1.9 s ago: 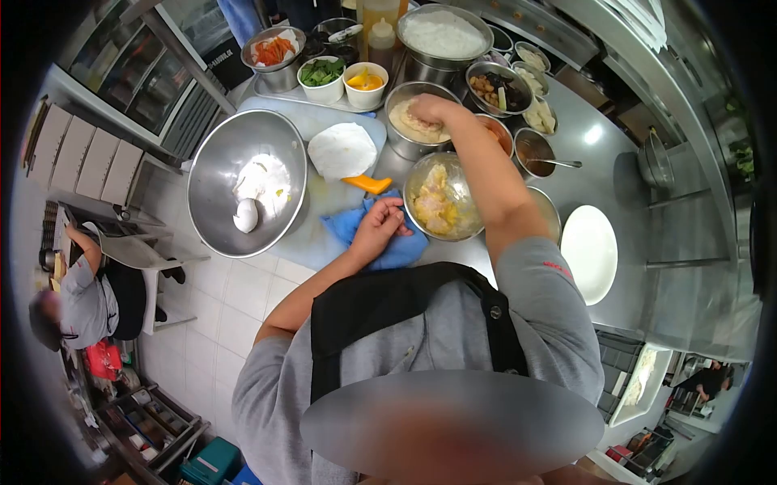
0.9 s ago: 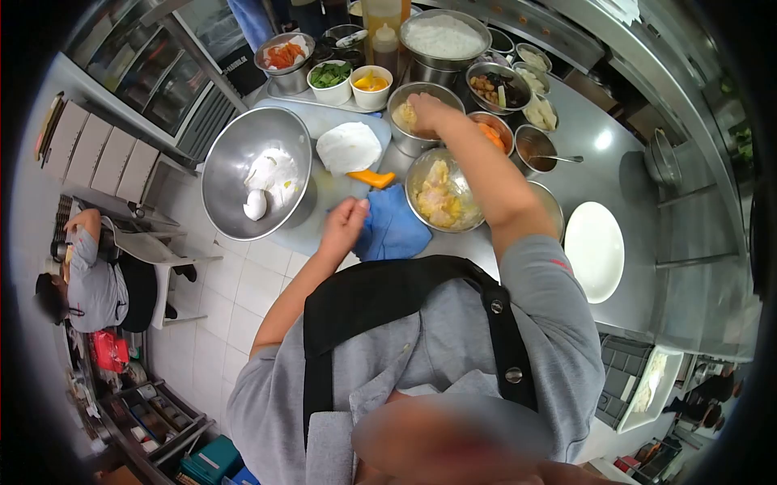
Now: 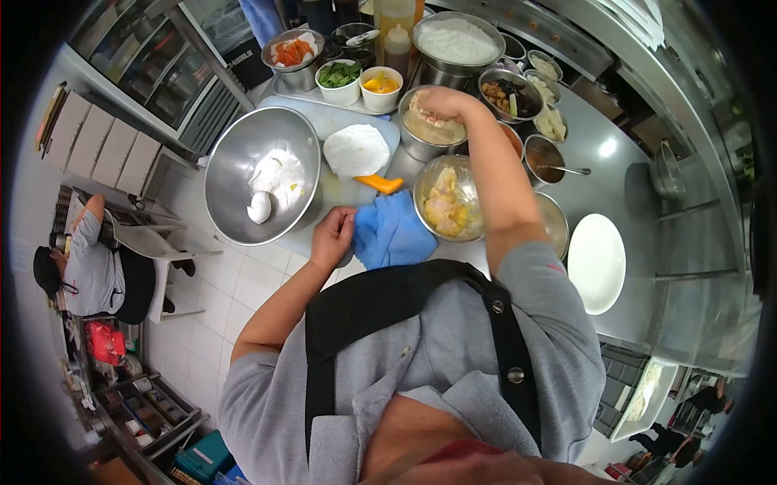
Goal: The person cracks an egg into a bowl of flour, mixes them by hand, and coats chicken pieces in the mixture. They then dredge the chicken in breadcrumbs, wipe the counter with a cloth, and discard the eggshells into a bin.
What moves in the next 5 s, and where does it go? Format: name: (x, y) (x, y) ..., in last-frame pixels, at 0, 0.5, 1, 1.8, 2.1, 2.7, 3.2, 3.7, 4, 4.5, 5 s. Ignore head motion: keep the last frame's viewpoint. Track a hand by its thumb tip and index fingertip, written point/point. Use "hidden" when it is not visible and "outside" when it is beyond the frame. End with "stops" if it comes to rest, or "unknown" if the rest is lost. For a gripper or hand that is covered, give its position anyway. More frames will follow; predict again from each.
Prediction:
right hand: (417, 113)/(418, 120) (429, 120)/(428, 118) (430, 126)/(428, 106) (429, 118)/(432, 121) (435, 136)/(435, 115) (428, 110)/(431, 107) (427, 117)/(430, 116) (437, 121)/(434, 103) (433, 107)/(433, 102) (430, 110)/(428, 108) (435, 124)/(435, 102)

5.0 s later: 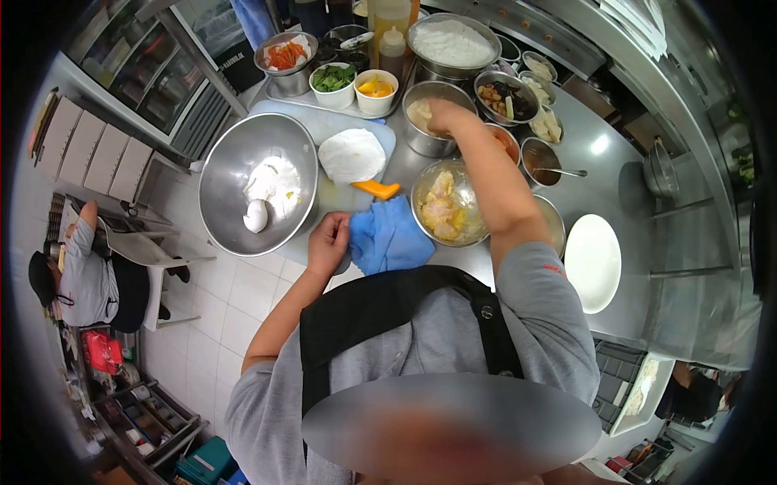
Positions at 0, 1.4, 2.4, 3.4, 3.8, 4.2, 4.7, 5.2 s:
chicken fillet: (421, 115) (431, 119) (543, 239) (525, 239) stops
chicken fillet: (442, 211) (442, 211) (442, 211) (437, 213) (442, 217) (457, 203) (460, 204) (464, 122)
left hand: (346, 222)/(348, 220) (348, 222)/(349, 220) (350, 224)/(352, 221) (418, 224)/(414, 214) (419, 223)/(414, 218) (422, 224)/(416, 221) (422, 225)/(417, 223) (354, 231)/(348, 224)
right hand: (431, 128)/(431, 105) (438, 122)/(438, 111) (545, 232)/(544, 220) (448, 221)/(439, 200) (457, 230)/(447, 199) (473, 204)/(465, 182) (475, 205)/(467, 188) (477, 120)/(468, 98)

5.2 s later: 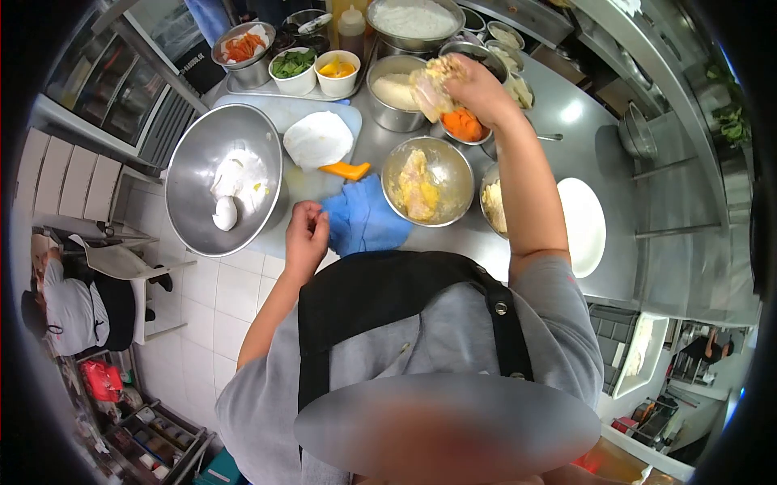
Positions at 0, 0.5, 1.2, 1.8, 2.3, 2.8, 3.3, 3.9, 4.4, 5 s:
chicken fillet: (431, 92) (404, 92) (404, 92) (406, 96) (392, 88) (400, 92) (409, 88) (388, 86) (405, 90) (400, 92)
right hand: (445, 88)/(433, 67) (412, 68)/(412, 64) (391, 83)/(394, 75) (396, 80)/(403, 76) (396, 91)/(407, 77) (399, 84)/(408, 76) (393, 69)/(394, 69) (387, 87)/(396, 75) (401, 76)/(409, 69) (390, 78)/(394, 78)

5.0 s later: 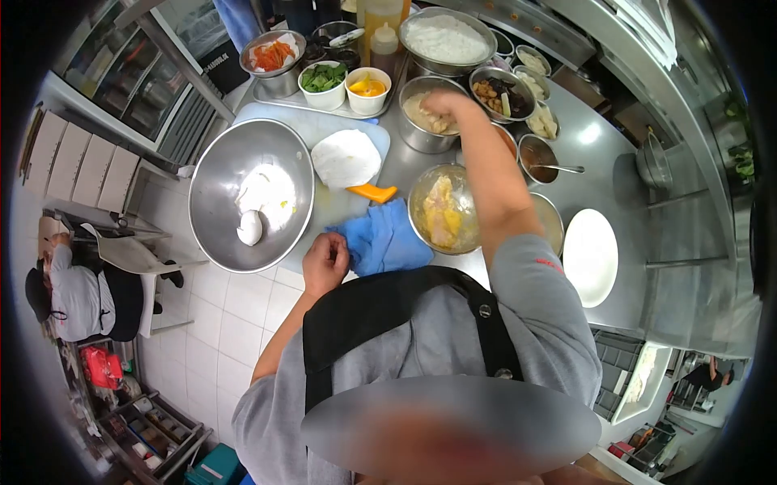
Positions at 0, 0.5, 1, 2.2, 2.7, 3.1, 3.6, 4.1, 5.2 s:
right hand: (420, 101)/(424, 100) (418, 115)/(431, 97) (428, 107)/(437, 96) (419, 114)/(424, 107) (432, 106)/(440, 93) (425, 104)/(431, 101) (423, 112)/(427, 102) (429, 108)/(439, 98) (431, 103)/(438, 93)

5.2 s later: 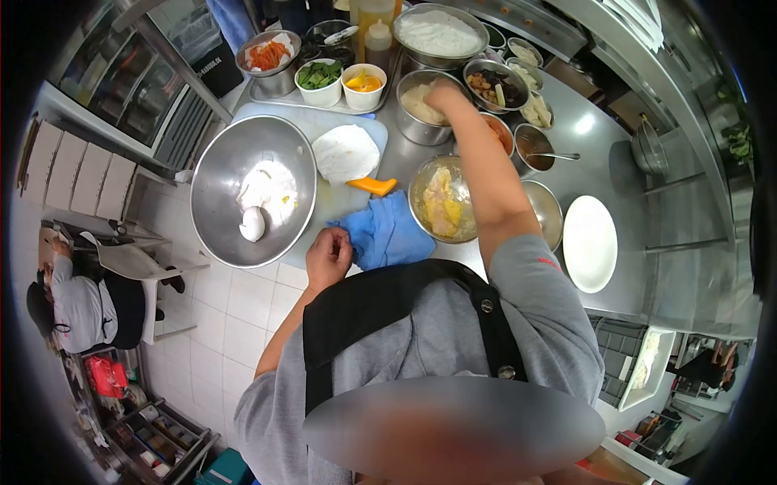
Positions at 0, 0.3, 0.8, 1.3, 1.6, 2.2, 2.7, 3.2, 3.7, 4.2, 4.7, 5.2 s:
chicken fillet: (425, 104) (434, 93) (460, 105) (546, 203) (521, 225) (520, 223) (520, 223) (520, 223) (520, 223) (520, 223) (519, 222) (583, 210)
steel bowl of egg batter: (448, 199) (448, 199) (448, 199) (448, 199) (448, 199) (448, 199) (471, 183) (631, 285) (644, 277) (648, 267) stops
small steel bowl: (541, 213) (541, 213) (541, 213) (541, 213) (541, 213) (541, 213) (541, 213) (541, 213) (541, 213) (541, 213) (531, 221) (594, 210)
blue cloth: (385, 230) (385, 230) (385, 230) (385, 230) (385, 230) (385, 230) (385, 230) (385, 230) (385, 230) (385, 230) (384, 231) (494, 240)
left hand: (345, 240)/(343, 237) (345, 240)/(343, 237) (350, 242)/(348, 239) (352, 236)/(348, 236) (342, 233)/(340, 232) (414, 216)/(397, 204) (443, 206)/(443, 194) (624, 287)/(617, 281) (641, 286)/(631, 270) (566, 308)/(564, 302) (420, 242)/(399, 219) (507, 269)/(518, 249)
right hand: (426, 96)/(433, 86) (440, 77)/(430, 77) (472, 92)/(458, 87) (551, 206)/(556, 197) (537, 221)/(546, 206) (529, 217)/(527, 199) (603, 266)/(592, 252) (664, 355)/(665, 350) (656, 360)/(655, 359) (643, 284)/(636, 284) (543, 244)/(529, 252) (596, 241)/(582, 241)

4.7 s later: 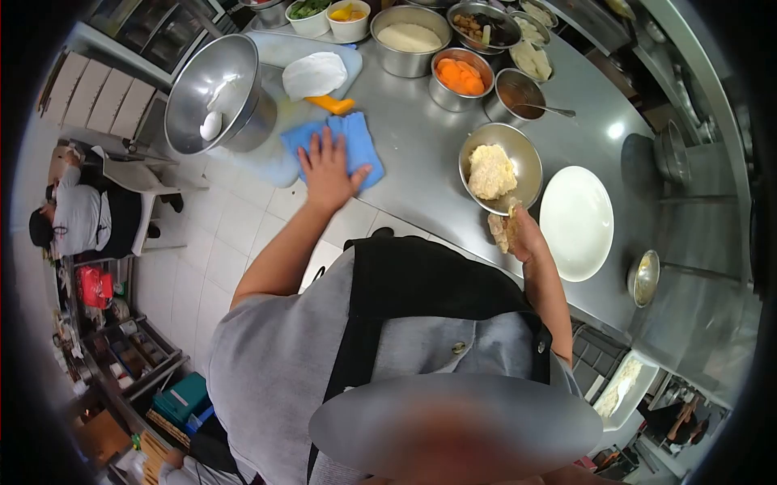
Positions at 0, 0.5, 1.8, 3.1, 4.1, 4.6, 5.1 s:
chicken fillet: (490, 171) (567, 170) (609, 107) stops
small steel bowl: (500, 169) (578, 169) (613, 111) stops
blue cloth: (335, 150) (455, 182) (404, 166) (390, 157) stops
round white paper cover: (314, 75) (314, 75) (314, 75) (314, 75) (412, 26) (414, 38) (423, 42)
left hand: (365, 164)/(345, 136) (460, 216)/(478, 196) (408, 184)/(419, 183) (287, 134)/(299, 108) (384, 11)/(389, 6) (397, 15)/(394, 8) (406, 55)/(412, 30)
right hand: (517, 204)/(498, 209) (580, 212)/(561, 207) (623, 106)/(600, 100) (393, 107)/(381, 95) (495, 183)/(484, 169) (506, 192)/(498, 178) (495, 191)/(487, 175)

